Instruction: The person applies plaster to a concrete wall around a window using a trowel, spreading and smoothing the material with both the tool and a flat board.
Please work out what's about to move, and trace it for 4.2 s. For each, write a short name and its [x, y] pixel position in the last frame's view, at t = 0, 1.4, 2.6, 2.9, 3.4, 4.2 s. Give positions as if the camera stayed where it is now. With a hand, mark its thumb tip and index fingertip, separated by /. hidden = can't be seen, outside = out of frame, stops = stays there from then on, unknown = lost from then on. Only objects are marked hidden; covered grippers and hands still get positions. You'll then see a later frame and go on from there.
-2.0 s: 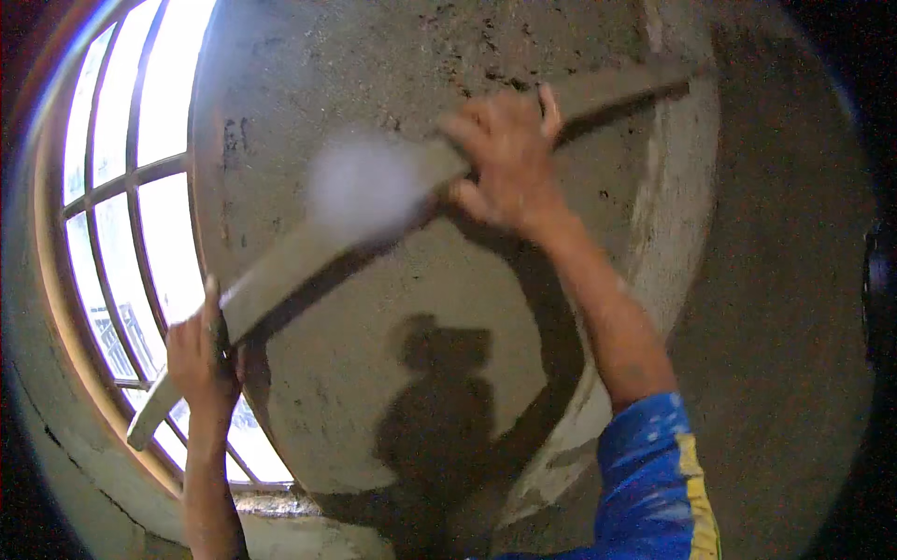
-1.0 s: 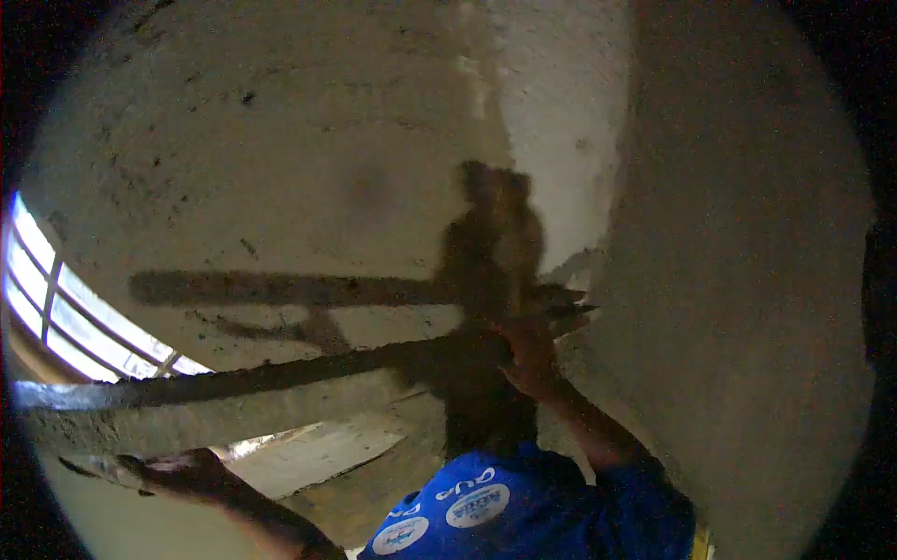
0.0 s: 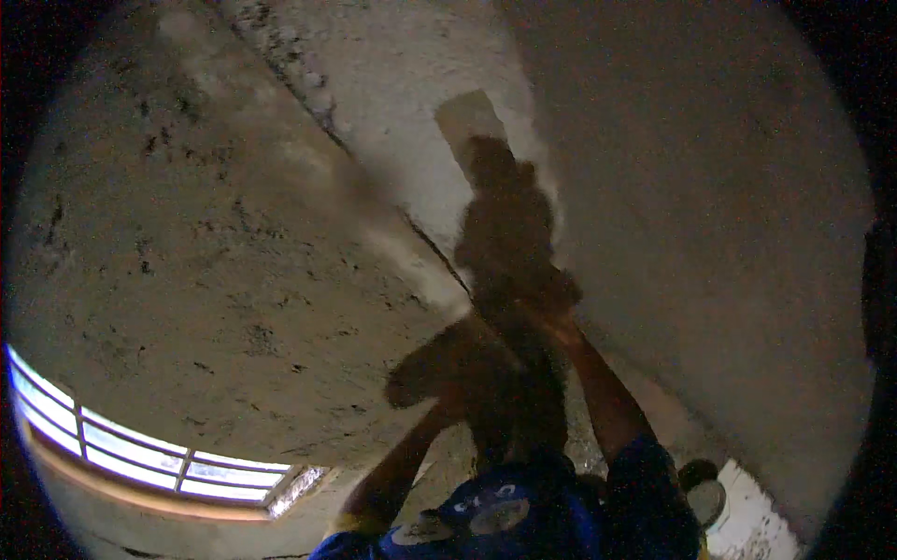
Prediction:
long straightedge screed board: [498, 343] [514, 434] stops
wooden plastering float: hidden [460, 506] [460, 506] [460, 506] [460, 506] [495, 490]
left hand: [492, 400]/[493, 378] outside outside outside outside [450, 540]/[458, 529]
right hand: [520, 305]/[538, 271] outside outside outside outside [510, 492]/[527, 483]

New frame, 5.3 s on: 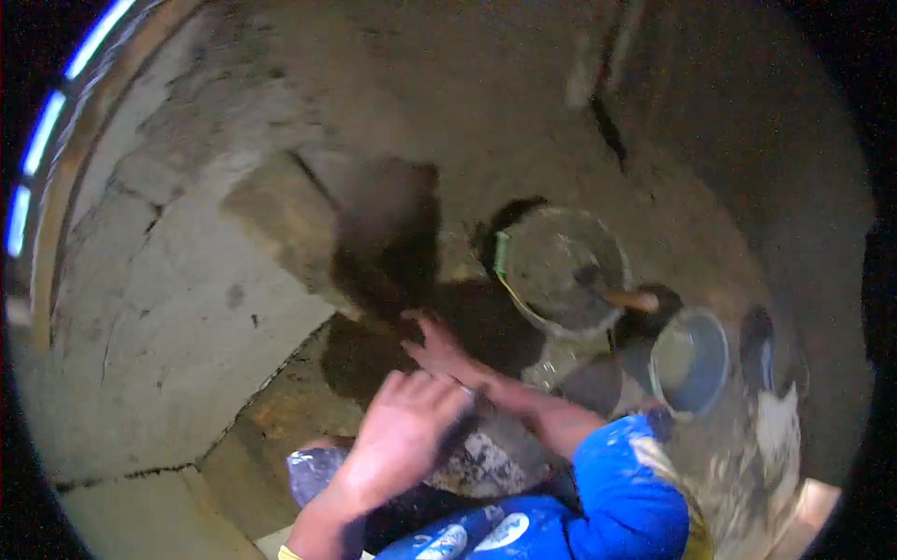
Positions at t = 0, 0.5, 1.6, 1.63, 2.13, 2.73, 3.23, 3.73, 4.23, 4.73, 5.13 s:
wooden-handled trowel: [617, 291] [617, 291] [633, 295] [641, 299] [612, 263] [612, 280] [580, 314] [523, 387] [520, 364] [517, 384] [554, 349]
dark mortar bucket: [561, 272] [561, 272] [561, 272] [561, 272] [561, 272] [561, 272] [555, 272] [493, 334] [502, 330] [506, 335] [510, 332]
left hand: [445, 433]/[467, 392] [472, 396]/[471, 375] [620, 289]/[613, 276] [627, 295]/[623, 279] [604, 266]/[600, 249] [590, 275]/[584, 257] [514, 285]/[508, 288] [452, 305]/[442, 307] [473, 278]/[453, 291] [479, 285]/[461, 299] [480, 282]/[462, 296]
right hand: [410, 342]/[415, 315] [682, 336]/[680, 334] [688, 322]/[677, 320] [688, 318]/[672, 312] [681, 355]/[673, 357] [607, 274]/[605, 267] [571, 336]/[576, 320] [510, 402]/[513, 401] [517, 391]/[520, 382] [510, 402]/[511, 392] [554, 367]/[558, 355]

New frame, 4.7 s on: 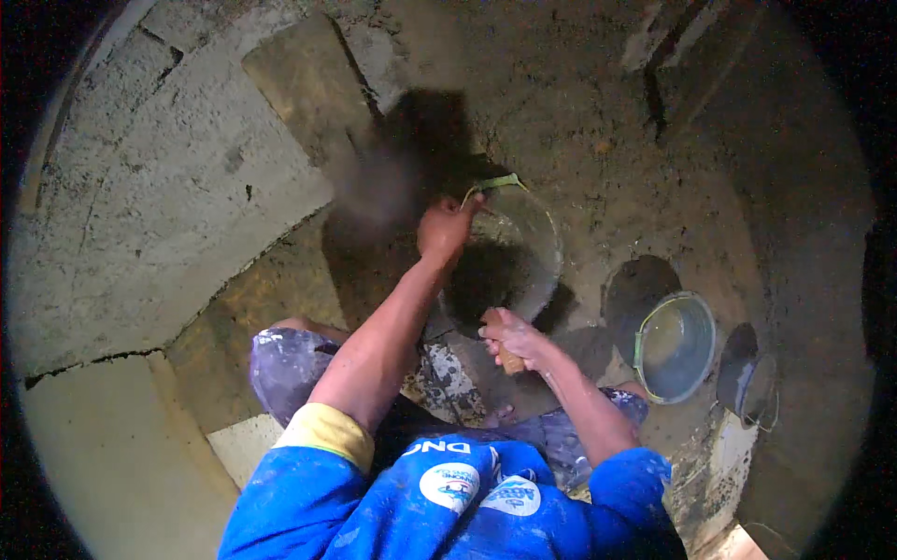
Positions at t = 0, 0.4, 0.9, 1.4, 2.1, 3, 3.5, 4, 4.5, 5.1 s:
wooden-handled trowel: [496, 315] [544, 288] [496, 287] [512, 301] [829, 201] [513, 319] hidden [549, 290] [552, 246] [535, 140]
left hand: [480, 199]/[458, 210] [482, 196]/[460, 207] [468, 197]/[449, 213] [475, 195]/[453, 216] [465, 199]/[444, 212] [456, 193]/[440, 203] [464, 198]/[447, 214] [475, 200]/[457, 216] [452, 196]/[434, 208] [451, 196]/[437, 217]
right hand: [485, 333]/[488, 323] [540, 309]/[547, 297] [489, 325]/[494, 316] [502, 314]/[504, 307] [765, 103]/[777, 114] [522, 329]/[517, 326] outside [541, 310]/[546, 309] [560, 293]/[540, 277] [559, 193]/[559, 183]

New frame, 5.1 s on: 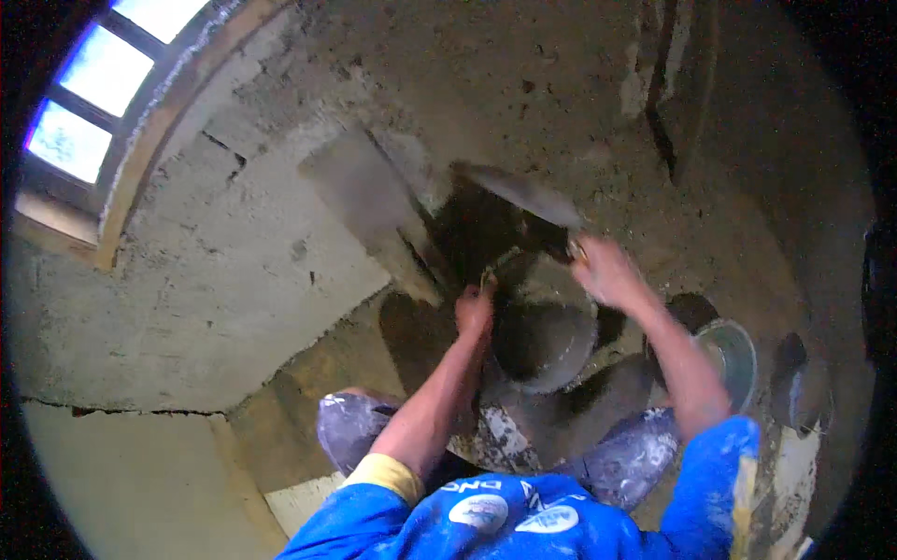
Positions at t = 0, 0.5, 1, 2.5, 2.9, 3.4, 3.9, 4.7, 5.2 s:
wooden-handled trowel: [554, 217] [568, 369] hidden hidden [548, 260] [562, 357] hidden [570, 378] [733, 170]
left hand: [492, 276]/[483, 296] [507, 277]/[494, 289] [517, 279]/[505, 297] [506, 272]/[498, 290] [501, 277]/[493, 294] [505, 276]/[496, 294] [517, 277]/[506, 297] [518, 277]/[507, 301] [506, 277]/[496, 300]
right hand: [581, 261]/[580, 252] [565, 374]/[562, 377] outside unknown

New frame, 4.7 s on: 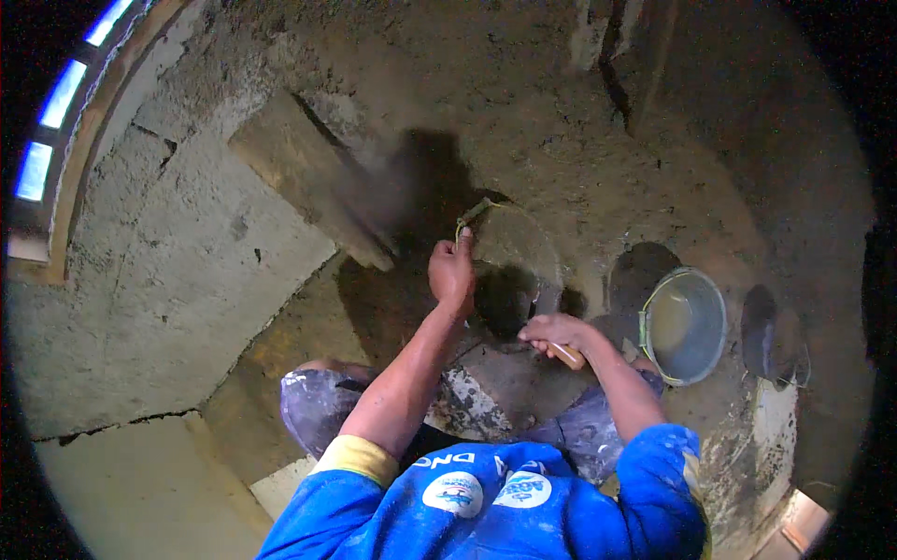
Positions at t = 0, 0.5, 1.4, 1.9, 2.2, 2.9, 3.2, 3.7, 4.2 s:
wooden-handled trowel: [533, 329] [694, 110] [544, 346] [577, 233] [748, 122] [567, 313] [524, 340] [609, 212] [464, 239]
dark mortar bucket: [510, 274] [498, 272] [520, 286] [508, 274] [502, 271] [529, 288] [518, 281] [486, 274] [497, 268]
left hand: [468, 229]/[460, 254] [456, 229]/[449, 254] [494, 239]/[481, 260] [451, 231]/[446, 255] [446, 229]/[443, 253] [500, 242]/[487, 259] [492, 231]/[480, 253] [430, 236]/[431, 260] [414, 243]/[440, 249]
right hand: [523, 337]/[526, 341] [643, 122]/[640, 108] [537, 337]/[548, 334] [586, 275]/[563, 270] [674, 91]/[682, 89] [563, 323]/[573, 316] [519, 352]/[523, 353] [559, 218]/[566, 212] [469, 304]/[473, 282]

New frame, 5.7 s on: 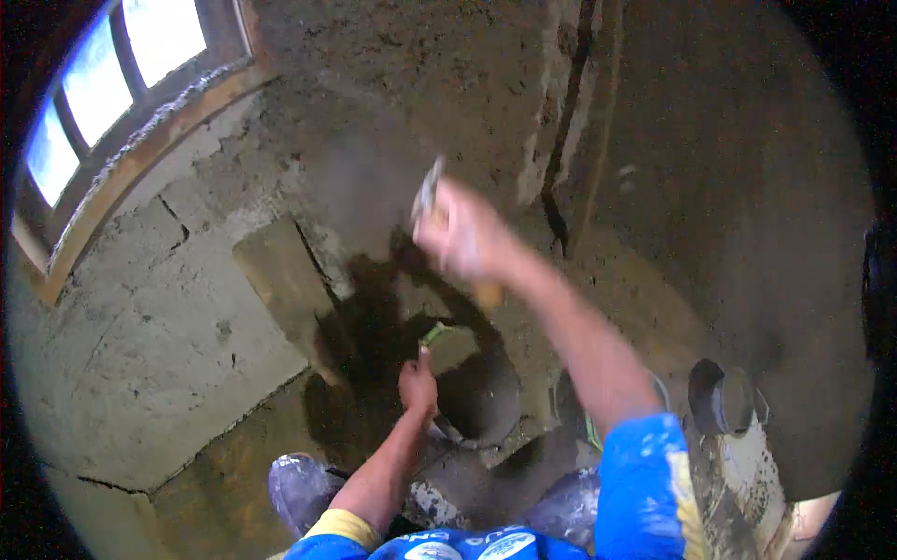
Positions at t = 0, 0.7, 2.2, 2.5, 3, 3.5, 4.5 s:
wooden-handled trowel: [437, 210] [486, 443] [506, 452] [494, 452] [635, 98] [468, 368] [464, 424]
dark mortar bucket: [471, 388] [479, 399] [490, 413] [483, 398] [470, 393] [478, 390] [465, 397]
left hand: [423, 350]/[419, 367] [451, 358]/[443, 376] [479, 373]/[465, 384] [457, 359]/[449, 376] [423, 355]/[420, 371] [423, 363]/[415, 368] [441, 355]/[427, 368]
right hand: [428, 221]/[439, 207] [481, 455]/[481, 454] [504, 458]/[509, 459] [500, 464]/[495, 463] [542, 89]/[555, 88] [459, 414]/[466, 404] [468, 435]/[472, 431]

